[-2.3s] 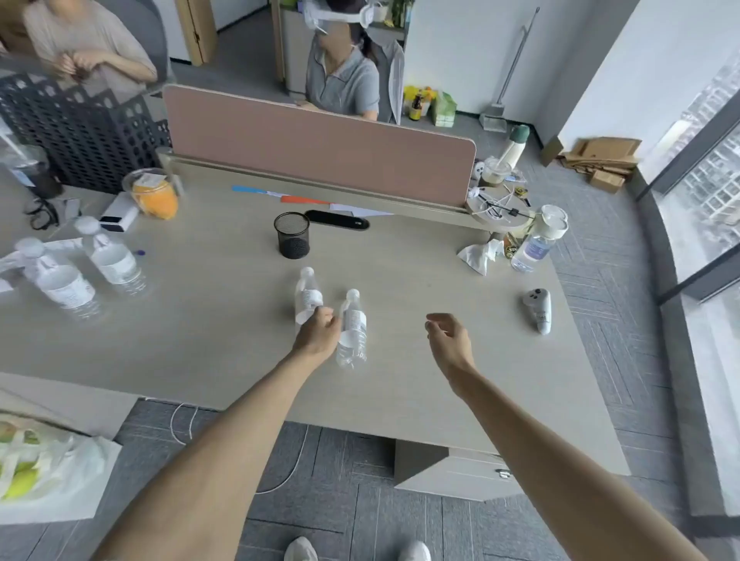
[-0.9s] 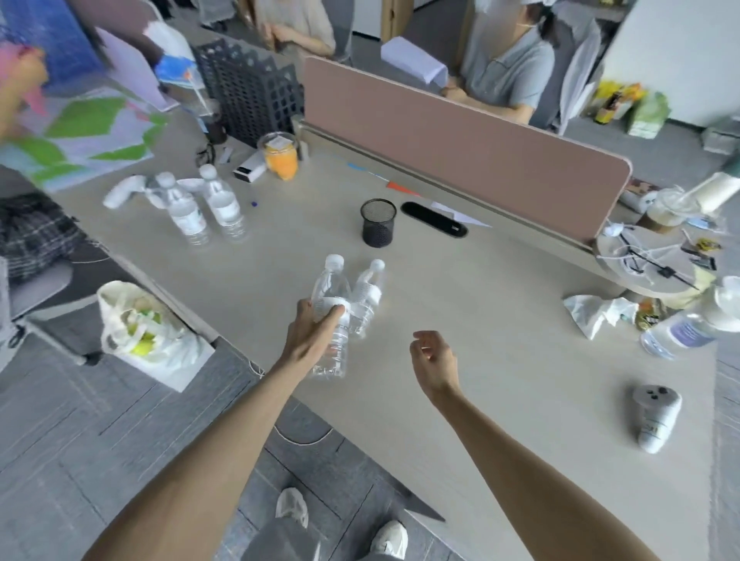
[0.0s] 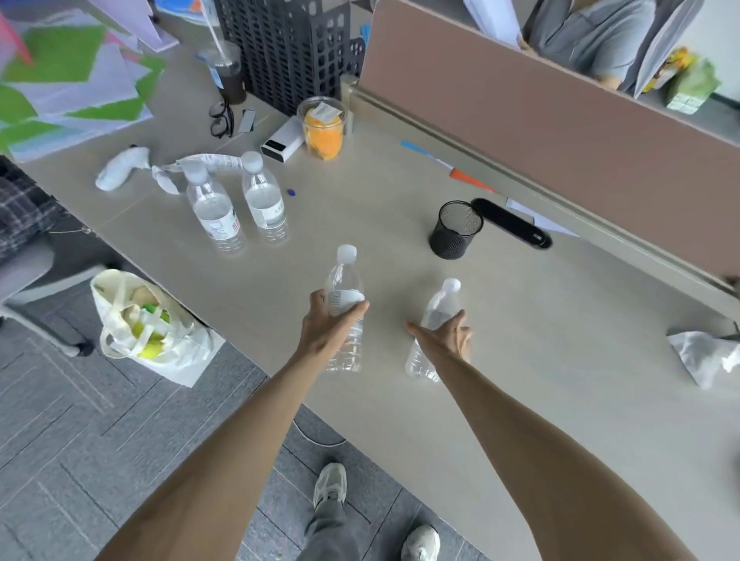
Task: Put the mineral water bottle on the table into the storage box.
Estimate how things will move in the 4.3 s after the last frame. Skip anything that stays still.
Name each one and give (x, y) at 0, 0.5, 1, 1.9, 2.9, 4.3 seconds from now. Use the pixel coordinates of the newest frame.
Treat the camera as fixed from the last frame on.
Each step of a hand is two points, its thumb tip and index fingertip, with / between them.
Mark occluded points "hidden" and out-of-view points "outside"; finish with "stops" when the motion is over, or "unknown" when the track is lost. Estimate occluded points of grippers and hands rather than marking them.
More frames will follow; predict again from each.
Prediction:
clear water bottle with white label: (345, 308) (384, 308) (532, 396) outside outside outside
clear water bottle with white label: (435, 329) (469, 336) (678, 513) outside outside outside
left hand: (366, 300)/(337, 294) (415, 304)/(389, 289) (637, 459)/(601, 418) unknown
right hand: (405, 325)/(453, 319) (453, 325)/(474, 325) (686, 503)/(706, 511) unknown

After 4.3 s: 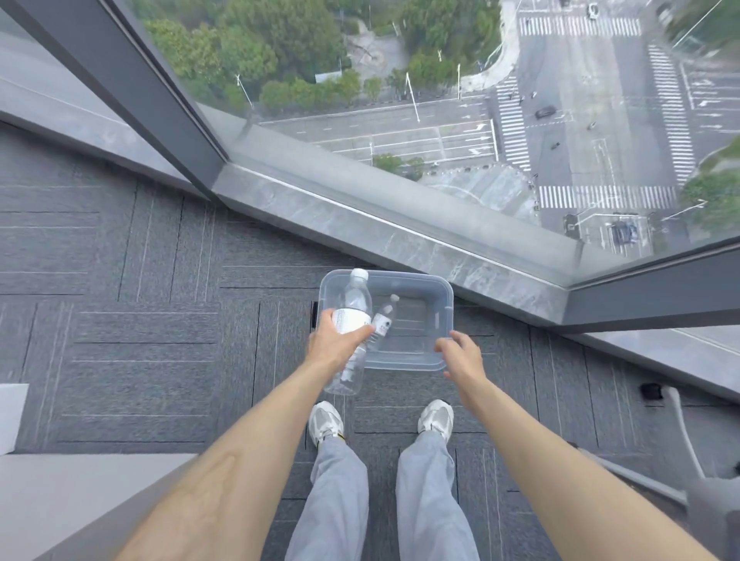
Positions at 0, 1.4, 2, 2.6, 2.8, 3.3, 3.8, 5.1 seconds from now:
clear water bottle with white label: (350, 330) (365, 311) (365, 311) (365, 311) (365, 311) hidden hidden hidden
left hand: (372, 326)/(342, 312) (400, 318)/(389, 305) (335, 310)/(353, 298) (125, 346)/(167, 324) outside/(27, 517) unknown
right hand: (435, 347)/(447, 331) (475, 338)/(472, 329) (463, 310)/(450, 290) (296, 283)/(265, 248) (79, 448)/(20, 430) unknown

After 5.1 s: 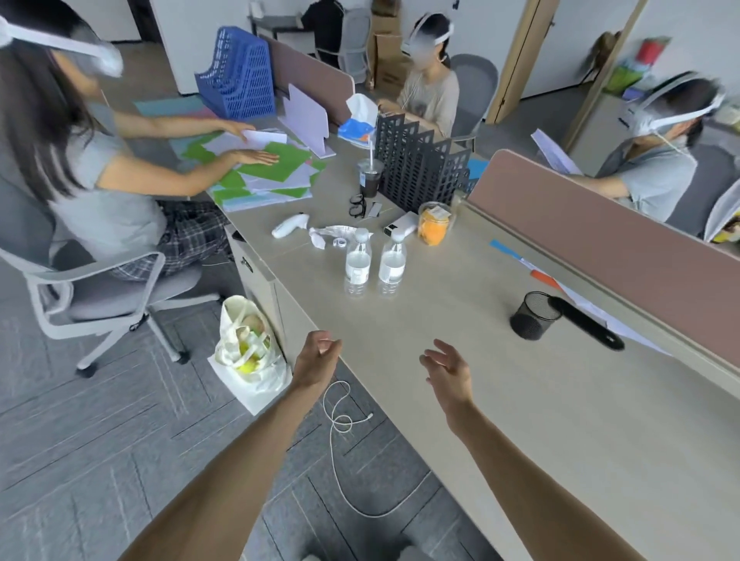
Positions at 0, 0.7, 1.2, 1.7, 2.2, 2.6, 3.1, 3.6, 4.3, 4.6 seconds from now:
clear water bottle with white label: (358, 263) (358, 263) (355, 260) (341, 286) (326, 273) (342, 261) (383, 260) (438, 293) outside hidden
clear water bottle with white label: (392, 263) (392, 263) (392, 263) (392, 263) (394, 260) (400, 261) (439, 273) (493, 325) outside hidden
left hand: (340, 342)/(333, 338) (370, 275)/(340, 258) (370, 268)/(354, 260) (357, 286)/(338, 277) (347, 267)/(319, 266) (361, 256)/(335, 257) (402, 259)/(381, 258) (453, 298)/(442, 292) outside unknown
right hand: (423, 360)/(431, 343) (407, 299)/(426, 286) (411, 291)/(427, 276) (390, 287)/(415, 274) (376, 263)/(409, 247) (385, 258)/(403, 253) (424, 263)/(436, 262) (479, 305)/(492, 312) outside unknown

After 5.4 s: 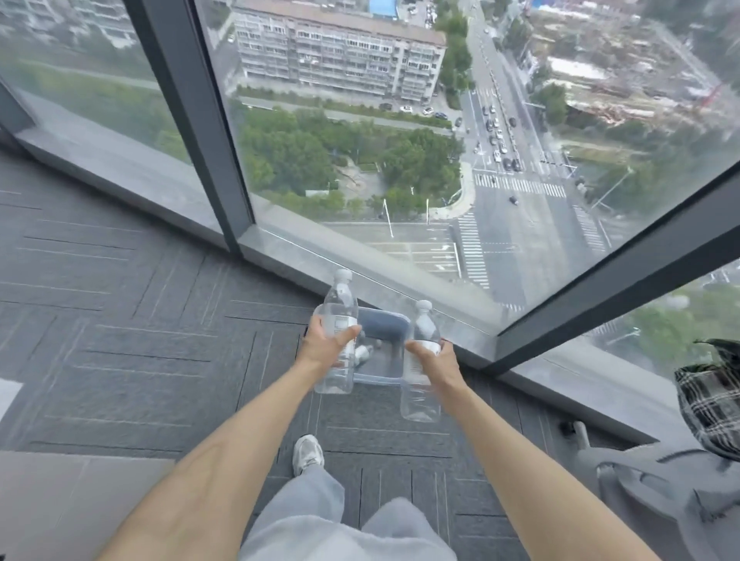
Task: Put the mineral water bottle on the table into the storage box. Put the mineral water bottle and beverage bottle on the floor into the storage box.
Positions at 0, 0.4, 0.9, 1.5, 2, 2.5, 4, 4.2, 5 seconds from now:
clear water bottle with white label: (338, 332) (356, 307) (351, 312) (365, 305) (379, 313) (395, 312) hidden hidden hidden
clear water bottle with white label: (422, 360) (418, 328) (405, 316) (392, 316) (392, 316) hidden hidden hidden hidden
left hand: (359, 326)/(335, 320) (372, 305)/(352, 306) (363, 312)/(345, 313) (379, 304)/(357, 306) (392, 322)/(368, 311) (372, 304)/(358, 294) (222, 339)/(227, 334) (109, 489)/(131, 483) unknown
right hand: (406, 341)/(427, 342) (406, 319)/(415, 319) (399, 310)/(422, 312) (423, 328)/(423, 324) (429, 331)/(427, 328) (418, 329)/(416, 330) (280, 307)/(270, 305) (175, 418)/(160, 416) unknown

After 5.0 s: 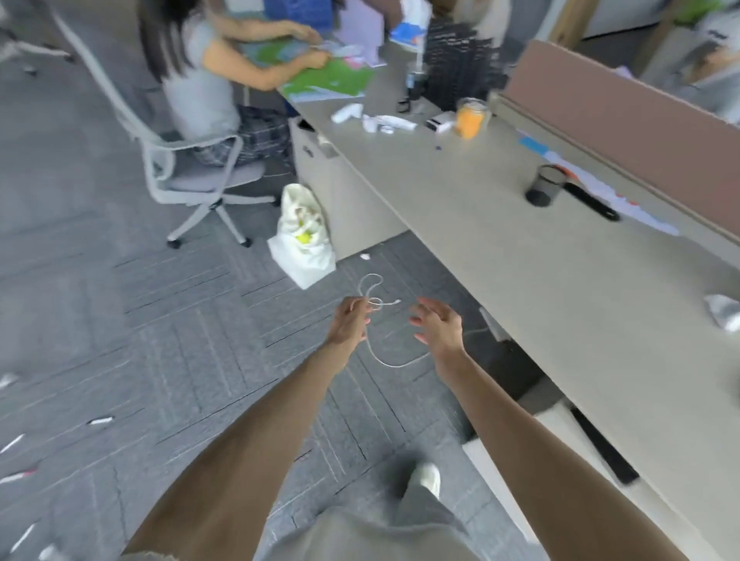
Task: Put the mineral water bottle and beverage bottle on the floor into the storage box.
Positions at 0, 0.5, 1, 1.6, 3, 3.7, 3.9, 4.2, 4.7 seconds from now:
left hand: (364, 302)/(370, 303) (218, 292)/(223, 288) (29, 386)/(43, 380) outside outside outside outside outside outside
right hand: (417, 311)/(415, 303) (270, 254)/(265, 251) (88, 307)/(84, 307) outside (7, 533)/(9, 533) outside outside outside outside

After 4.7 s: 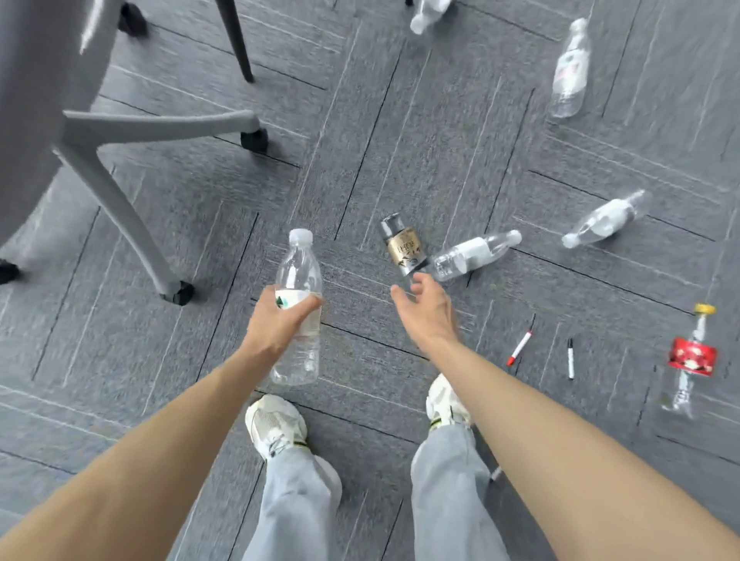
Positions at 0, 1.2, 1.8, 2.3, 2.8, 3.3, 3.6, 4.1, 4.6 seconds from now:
water bottle with green logo label: (297, 307) (383, 261) hidden hidden hidden hidden hidden hidden hidden
beverage bottle with gold label and black cap: (405, 248) (494, 250) hidden hidden hidden hidden hidden hidden hidden
left hand: (321, 303)/(302, 294) (421, 253)/(356, 243) unknown
right hand: (393, 284)/(410, 276) (477, 204)/(519, 180) unknown

